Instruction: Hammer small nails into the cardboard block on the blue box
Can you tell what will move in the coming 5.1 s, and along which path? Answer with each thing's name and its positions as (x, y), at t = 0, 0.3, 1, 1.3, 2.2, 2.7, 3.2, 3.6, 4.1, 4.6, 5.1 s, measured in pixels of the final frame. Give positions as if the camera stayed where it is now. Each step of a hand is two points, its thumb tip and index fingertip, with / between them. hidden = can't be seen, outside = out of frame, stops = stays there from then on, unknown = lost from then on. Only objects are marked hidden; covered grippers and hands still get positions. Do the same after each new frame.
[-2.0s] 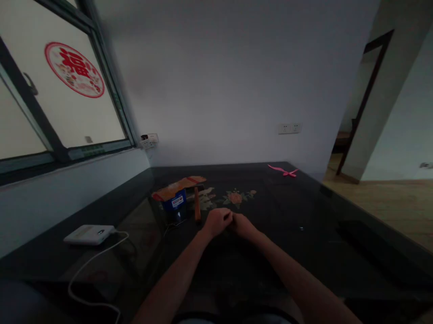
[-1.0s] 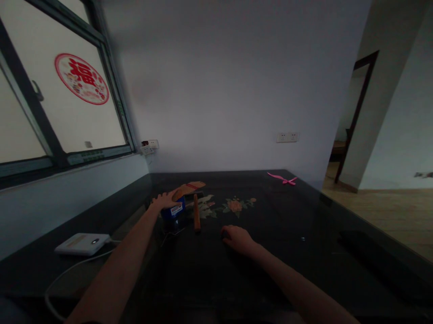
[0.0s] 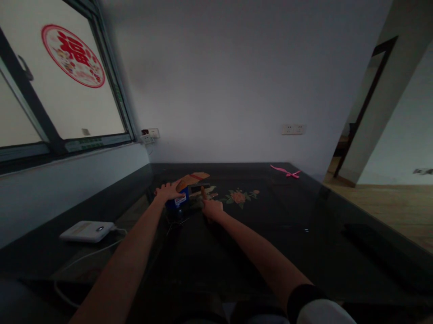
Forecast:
blue box with cardboard top: (178, 195) (178, 195) (208, 197) (238, 208) (244, 211) stops
wooden-handled hammer: (204, 199) (224, 203) (275, 212) (285, 219) (289, 225) (288, 226) (289, 225) (288, 226) stops
left hand: (186, 195)/(179, 180) (186, 195)/(179, 179) (213, 202)/(211, 182) (242, 219)/(243, 192) (204, 199)/(205, 192) (191, 223)/(193, 212) (219, 239)/(224, 225) (224, 243)/(229, 229) (218, 233)/(223, 228) (222, 238)/(227, 230) (225, 244)/(223, 241)
right hand: (203, 212)/(205, 207) (227, 216)/(225, 210) (285, 229)/(278, 218) (291, 232)/(283, 221) (292, 237)/(285, 226) stops

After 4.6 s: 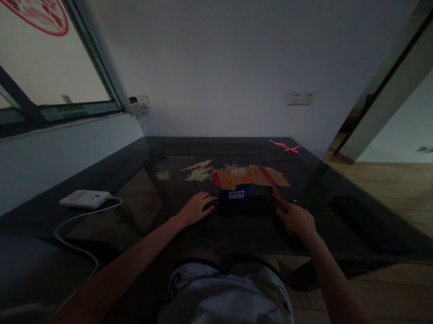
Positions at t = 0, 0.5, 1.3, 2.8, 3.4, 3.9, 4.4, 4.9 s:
left hand: (213, 207)/(218, 200) (214, 212)/(214, 209) (198, 193)/(200, 191) (204, 214)/(206, 215) (196, 202)/(200, 198) (198, 201)/(204, 196) (196, 202)/(201, 196) (191, 200)/(196, 195)
right hand: (277, 207)/(275, 197) (278, 207)/(276, 197) (278, 207)/(277, 197) (277, 218)/(277, 207) (278, 218)/(277, 207) (277, 218)/(276, 207) (278, 219)/(276, 208) (283, 219)/(282, 213)

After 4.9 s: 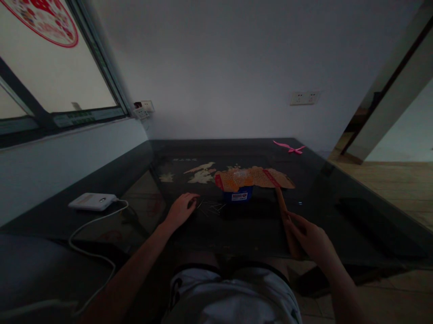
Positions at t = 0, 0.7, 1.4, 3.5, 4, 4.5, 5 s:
wooden-handled hammer: (283, 210) (284, 210) (283, 209) (328, 191) (276, 195) (274, 190) (259, 178)
small metal nail: (199, 204) (199, 195) (199, 186) (227, 172) stops
left hand: (195, 202)/(199, 197) (198, 202)/(198, 202) (197, 190)/(201, 186) (227, 173)/(227, 173) stops
right hand: (288, 222)/(287, 215) (288, 215)/(286, 217) (287, 214)/(286, 211) (323, 198)/(315, 189) (276, 207)/(272, 192) (272, 202)/(268, 185) (258, 191)/(252, 175)

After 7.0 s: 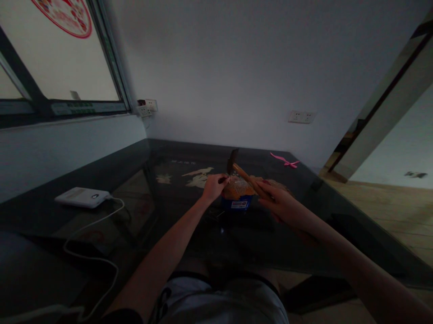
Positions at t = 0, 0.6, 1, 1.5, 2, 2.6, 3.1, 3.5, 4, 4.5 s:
wooden-handled hammer: (258, 189) (259, 188) (261, 186) (260, 186) (260, 189) (262, 191) (267, 194) (276, 194) (285, 195) (277, 195)
left hand: (229, 180)/(230, 181) (229, 180)/(230, 181) (229, 180)/(230, 181) (228, 180)/(230, 181) (229, 181)/(229, 181) (228, 181)/(230, 181) (228, 181)/(231, 179) (218, 177)/(221, 173) (198, 215)/(199, 213) (197, 212)/(196, 212)
right hand: (260, 201)/(252, 184) (261, 201)/(253, 185) (262, 200)/(255, 184) (262, 201)/(253, 185) (262, 202)/(254, 185) (263, 203)/(256, 186) (266, 202)/(261, 197) (270, 204)/(269, 193) (273, 203)/(273, 209) (266, 204)/(265, 209)

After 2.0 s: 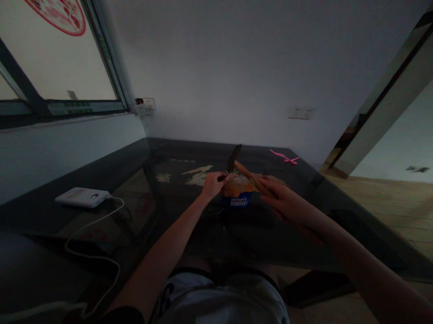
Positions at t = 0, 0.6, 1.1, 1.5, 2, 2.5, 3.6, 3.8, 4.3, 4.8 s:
wooden-handled hammer: (259, 186) (261, 188) (266, 191) (275, 191) (284, 192) (276, 191) stops
small metal nail: hidden hidden hidden hidden hidden hidden hidden hidden (202, 192) (231, 169)
left hand: (228, 179)/(229, 179) (228, 179)/(229, 179) (227, 179)/(230, 176) (217, 175)/(220, 171) (198, 213)/(199, 211) (197, 210)/(196, 210) (199, 202)/(197, 199) (199, 205)/(200, 200) (202, 194)/(201, 194) (230, 167)/(229, 167)
right hand: (261, 199)/(253, 183) (262, 200)/(255, 184) (265, 199)/(260, 194) (269, 201)/(268, 190) (272, 200)/(272, 206) (265, 201)/(265, 206) stops

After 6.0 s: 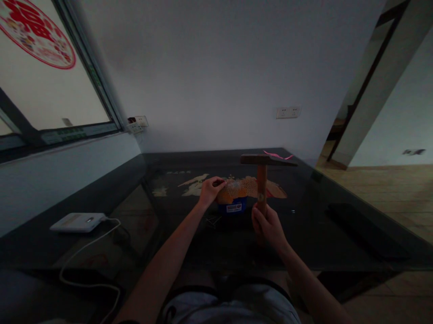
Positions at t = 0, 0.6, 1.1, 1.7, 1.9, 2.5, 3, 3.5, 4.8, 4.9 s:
wooden-handled hammer: (261, 195) (253, 184) (254, 184) (254, 187) (255, 184) (257, 187) (258, 188) (256, 189) stops
right hand: (252, 208)/(255, 214) (254, 196)/(253, 196) (254, 196)/(252, 194) (254, 198)/(252, 196) (254, 198)/(255, 197) (255, 198)/(254, 195) (254, 199)/(252, 195) (254, 201)/(252, 198) (255, 204)/(252, 200) (256, 204)/(253, 200)

